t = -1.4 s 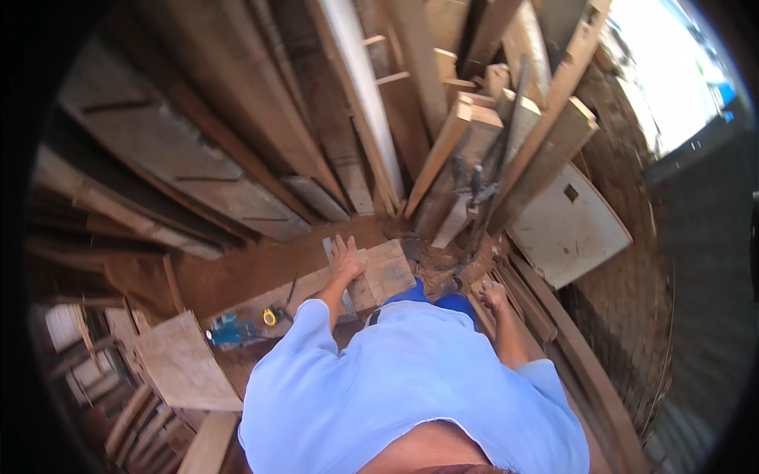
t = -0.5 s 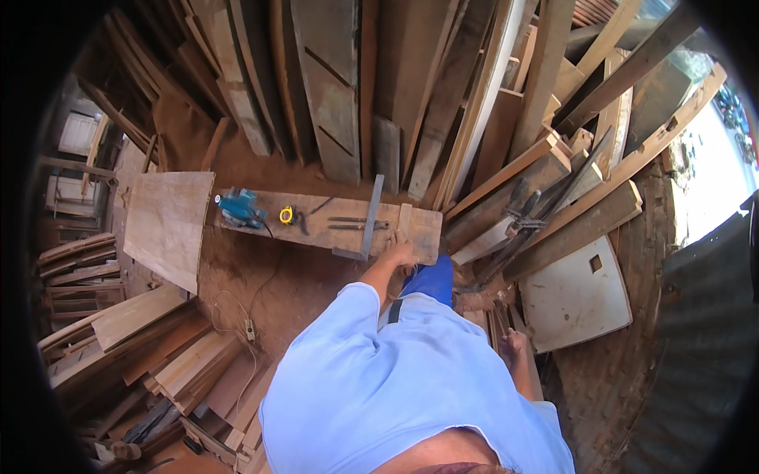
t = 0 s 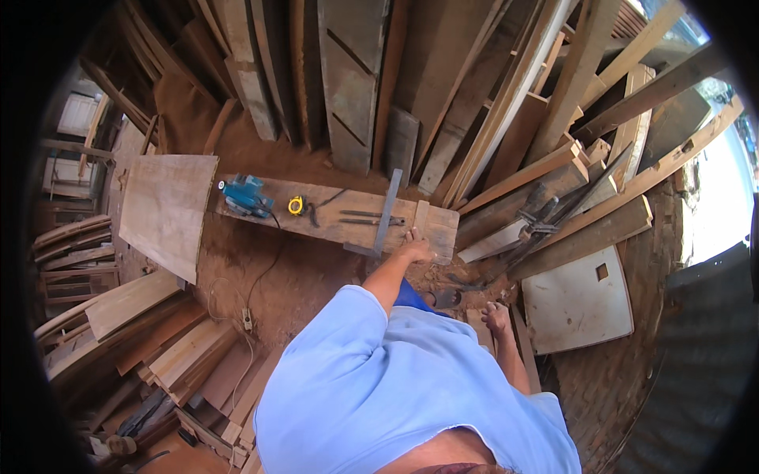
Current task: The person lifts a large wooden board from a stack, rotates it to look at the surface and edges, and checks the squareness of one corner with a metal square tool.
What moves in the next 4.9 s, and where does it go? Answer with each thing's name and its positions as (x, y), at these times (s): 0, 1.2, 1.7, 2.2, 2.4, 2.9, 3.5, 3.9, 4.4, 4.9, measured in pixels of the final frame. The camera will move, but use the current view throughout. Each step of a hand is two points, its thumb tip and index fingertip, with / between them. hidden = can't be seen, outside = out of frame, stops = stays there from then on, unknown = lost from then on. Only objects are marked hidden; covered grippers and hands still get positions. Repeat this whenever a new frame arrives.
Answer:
short grey-white wooden plank: (401, 147) (401, 147) (397, 147) (373, 149) (344, 167) (315, 191) (331, 204) (331, 214) (329, 193) (321, 212)
left hand: (435, 257)/(425, 239) (337, 307)/(337, 310) (356, 289)/(360, 292) (340, 215)/(358, 225) (318, 176)/(349, 178) (310, 211)/(322, 205) (314, 272)/(314, 263) (315, 262)/(314, 252) (309, 243)/(315, 232) (301, 198)/(308, 202)
right hand: (488, 302)/(485, 305) (411, 138)/(423, 126) (412, 147)/(423, 138) (383, 160)/(388, 158) (361, 187)/(354, 170) (362, 197)/(362, 192) (325, 159)/(324, 159) (319, 184)/(319, 181) (333, 150)/(329, 152) (336, 204)/(333, 209)

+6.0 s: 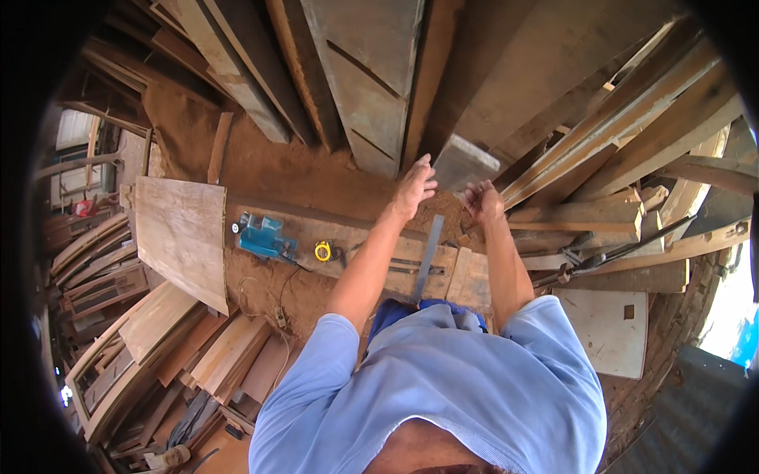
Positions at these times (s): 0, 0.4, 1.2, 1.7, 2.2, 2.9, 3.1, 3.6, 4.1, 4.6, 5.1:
short grey-white wooden plank: (463, 166) (445, 157) stops
wooden-handled hammer: hidden hidden hidden hidden hidden (476, 202) (480, 205) (483, 260) (417, 293) (416, 261) (412, 271)
left hand: (425, 164)/(428, 161) (386, 240)/(373, 224) (392, 259)/(383, 238) (392, 259)/(383, 238) (400, 259)/(386, 241) (400, 240)/(394, 229) (408, 239)/(398, 224) (343, 308)/(341, 305) (350, 306)/(351, 306) (339, 317)/(339, 318) (356, 301)/(356, 296)
right hand: (485, 181)/(475, 183) (518, 225)/(513, 228) (502, 221)/(507, 224) (501, 222)/(505, 224) (497, 229)/(499, 228) (493, 214)/(499, 213) (507, 216)/(510, 218) (501, 283)/(501, 281) (441, 318)/(442, 313) (456, 280)/(455, 278) (473, 221)/(485, 210)

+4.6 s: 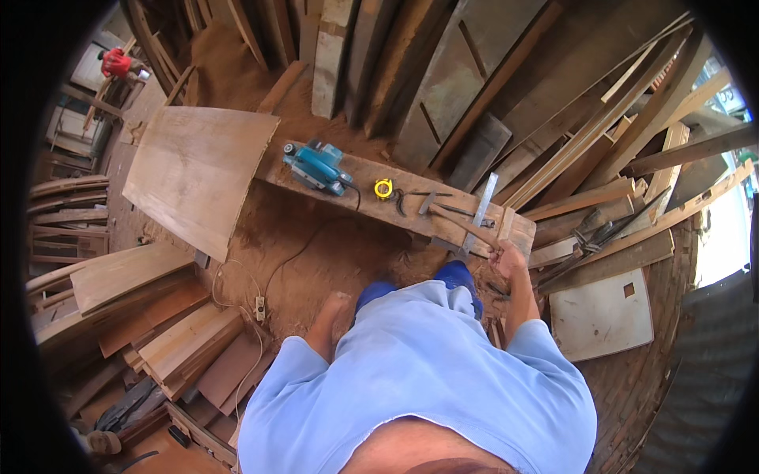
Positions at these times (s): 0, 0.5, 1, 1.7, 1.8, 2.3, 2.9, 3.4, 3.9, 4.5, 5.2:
short grey-white wooden plank: (479, 152) (479, 152) (476, 153) (478, 189) (481, 194) (481, 198) (506, 190) (516, 197) (511, 202) (514, 206) (520, 173)
left hand: (351, 296)/(349, 300) (389, 264)/(384, 265) (411, 305)/(407, 308) (420, 279)/(414, 283) (419, 286)/(413, 290) (424, 271)/(418, 274) (445, 216)/(438, 211) (501, 208)/(508, 184) (500, 204)/(509, 195) (497, 200)/(504, 193) (442, 195)/(437, 191)
right hand: (497, 241)/(494, 242) (511, 192)/(518, 187) (489, 142)/(497, 132) (507, 196)/(506, 187) (511, 211)/(510, 203) (504, 220)/(508, 211) (525, 199)/(526, 199) (540, 213)/(539, 200) (530, 208)/(525, 198) (531, 210)/(534, 205) (542, 170)/(541, 169)

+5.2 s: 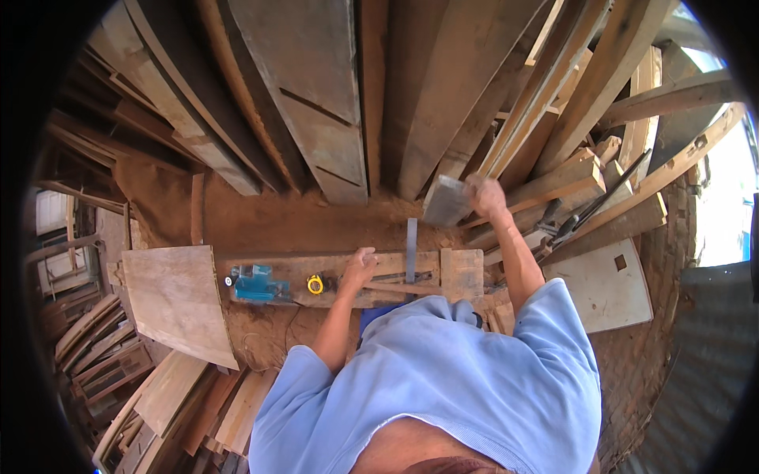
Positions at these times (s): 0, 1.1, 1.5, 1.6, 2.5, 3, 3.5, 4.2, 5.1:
left hand: (375, 257)/(371, 249) (367, 309)/(365, 305) (349, 358)/(352, 357) (348, 367)/(352, 365) (353, 371)/(359, 374) (311, 363)/(315, 362) (309, 377)/(317, 373) (290, 381)/(296, 377) (275, 397)/(280, 395)
right hand: (472, 188)/(472, 183) (468, 227)/(472, 227) (366, 258)/(367, 238) (346, 267)/(344, 247) (318, 310)/(324, 301) (235, 288)/(231, 275) (227, 302)/(230, 285) (229, 302)/(232, 288) (224, 323)/(223, 308)

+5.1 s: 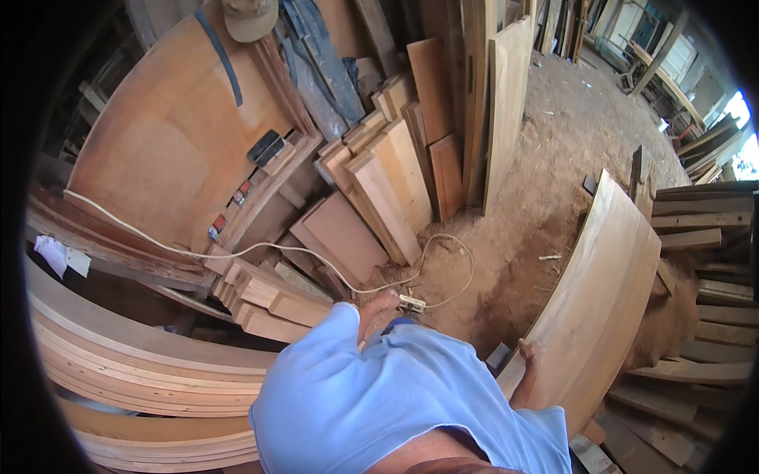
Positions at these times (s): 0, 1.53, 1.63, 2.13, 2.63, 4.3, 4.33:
left hand: (399, 300)/(396, 306) (485, 240)/(481, 241) (500, 243)/(497, 244) (559, 231)/(552, 234) (575, 222)/(566, 229) (602, 253)/(609, 234) (602, 253)/(608, 233)
right hand: (520, 338)/(530, 348) (561, 309)/(575, 318) (561, 312)/(572, 319) (557, 330)/(568, 345) (563, 333)/(569, 352) (554, 368)/(545, 388) (553, 369)/(544, 389)

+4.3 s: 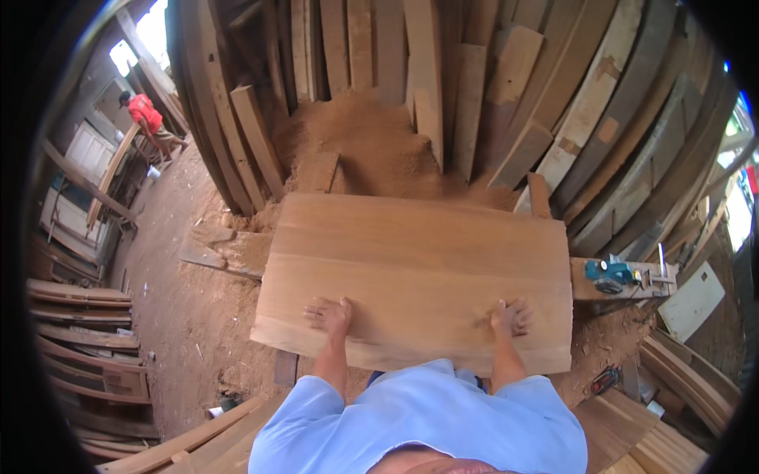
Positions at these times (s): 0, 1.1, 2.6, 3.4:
right hand: (502, 303)/(524, 300) (515, 287)/(536, 288) stops

